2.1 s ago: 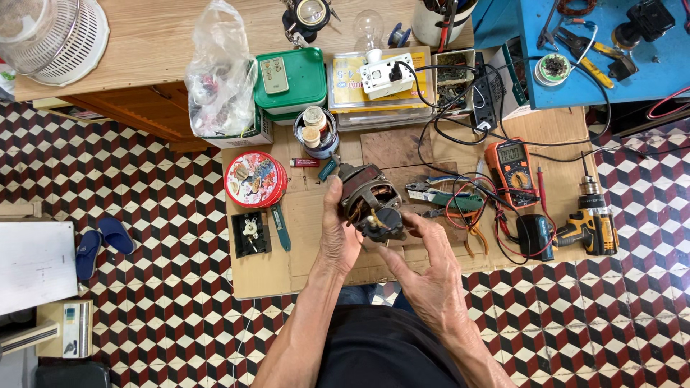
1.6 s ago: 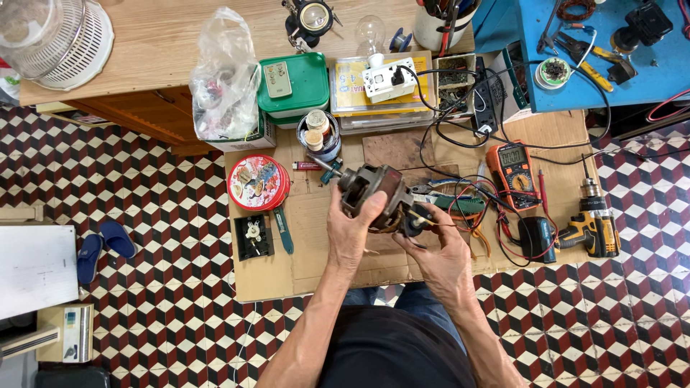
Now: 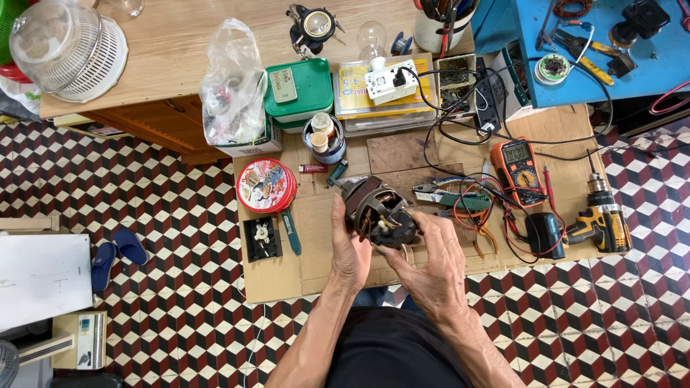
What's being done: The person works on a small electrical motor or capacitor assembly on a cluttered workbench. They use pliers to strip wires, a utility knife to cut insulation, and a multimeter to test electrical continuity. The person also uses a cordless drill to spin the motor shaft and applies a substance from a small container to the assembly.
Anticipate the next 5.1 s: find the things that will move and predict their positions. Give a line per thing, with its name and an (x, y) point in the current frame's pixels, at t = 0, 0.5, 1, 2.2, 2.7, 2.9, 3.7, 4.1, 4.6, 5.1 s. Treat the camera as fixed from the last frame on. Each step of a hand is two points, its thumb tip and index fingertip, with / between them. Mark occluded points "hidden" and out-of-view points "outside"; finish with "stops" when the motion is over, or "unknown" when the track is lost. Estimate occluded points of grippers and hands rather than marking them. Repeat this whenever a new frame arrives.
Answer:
small electric fan motor with wires: (377, 212) (370, 219) (394, 227) (314, 258) (315, 267) (313, 263) (306, 246) (322, 254) (298, 272) (336, 242)
dark open tin can with white contents: (323, 140) (323, 140) (323, 140) (323, 140) (323, 140) (323, 140) (323, 140) (323, 140) (336, 151) (389, 200)
small jar with beige cap: (319, 141) (319, 141) (319, 141) (319, 141) (310, 149) (309, 94) (308, 99) stops
red-brown bottle with white lid: (321, 124) (321, 124) (321, 124) (321, 124) (321, 124) (321, 124) (272, 84) (272, 71) (282, 77) (282, 77)
left hand: (336, 203)/(371, 189) (350, 197)/(374, 197) (395, 215)/(384, 218) (284, 257)/(298, 244) (285, 264)/(306, 254) (281, 260)/(302, 248) (289, 259)/(289, 237) (288, 254)/(309, 243) (269, 261)/(294, 252) (309, 214)/(345, 218)
right hand: (385, 250)/(413, 211) (409, 247)/(408, 232) (570, 268)/(580, 268) (308, 164)/(280, 130) (305, 160)/(298, 141) (297, 106)/(301, 91) (272, 92)/(281, 72) (284, 75)/(293, 54) (352, 146)/(357, 156) (400, 202)/(415, 197)

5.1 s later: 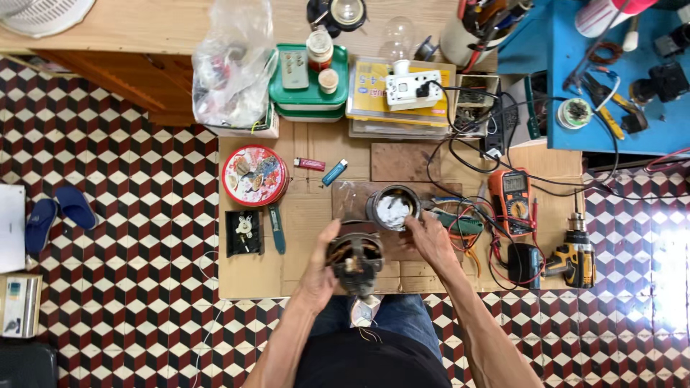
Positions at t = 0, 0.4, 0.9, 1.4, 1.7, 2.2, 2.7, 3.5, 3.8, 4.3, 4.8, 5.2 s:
small electric fan motor with wires: (355, 260) (422, 242) (414, 222) (412, 219) (433, 221) (413, 212) (411, 216) (430, 221) (408, 215) (425, 220) (419, 222) (425, 228)
dark open tin can with white contents: (394, 208) (381, 213) (381, 213) (380, 213) (388, 214) (381, 214) (385, 206) (391, 212) (383, 210) (391, 215) (393, 216) (394, 221)
left hand: (331, 227)/(363, 231) (404, 214)/(427, 228) (384, 199)/(411, 212) (372, 235)/(361, 196) (383, 233)/(374, 192) (385, 240)/(375, 193) (376, 221)/(370, 185) (376, 223)/(371, 196) (376, 224)/(374, 202) (372, 216)/(374, 202) (387, 206)/(386, 195) (438, 255)/(415, 198)
right hand: (409, 215)/(421, 209) (436, 253)/(443, 214) (401, 240)/(431, 200) (399, 233)/(431, 200) (419, 232)/(447, 208) (398, 223)/(429, 196) (396, 227)/(430, 198) (412, 232)/(451, 209) (394, 225)/(432, 201) (412, 230)/(442, 215) (404, 229)/(440, 213) (422, 275)/(453, 231)

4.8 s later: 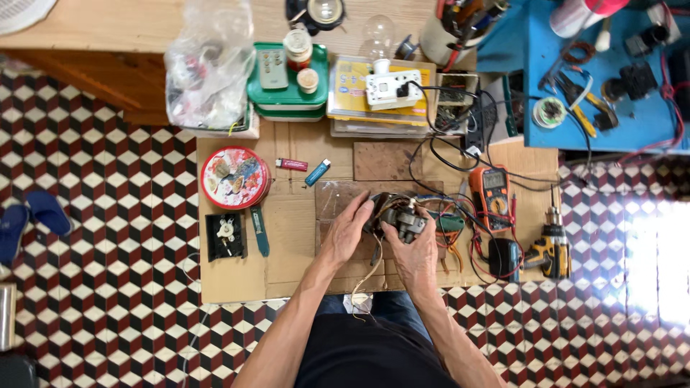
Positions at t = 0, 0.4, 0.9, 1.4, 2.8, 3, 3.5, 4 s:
small electric fan motor with wires: (400, 219) (406, 225) (408, 219) (400, 215) (413, 211) stops
yellow and black cordless drill: (548, 251) (548, 251) (548, 251) (567, 249) (555, 232) (553, 229) (536, 221) (532, 227)
left hand: (368, 204)/(368, 192) (418, 252)/(396, 195) (425, 239)/(385, 191) (426, 234)/(372, 193) (448, 228)/(393, 187) stops
right hand: (386, 227)/(420, 209) (404, 272)/(434, 228) (526, 252)/(520, 256) (536, 243)/(539, 244) (523, 244)/(523, 229) (520, 242)/(521, 229) (510, 235)/(510, 222) (501, 237)/(501, 226)

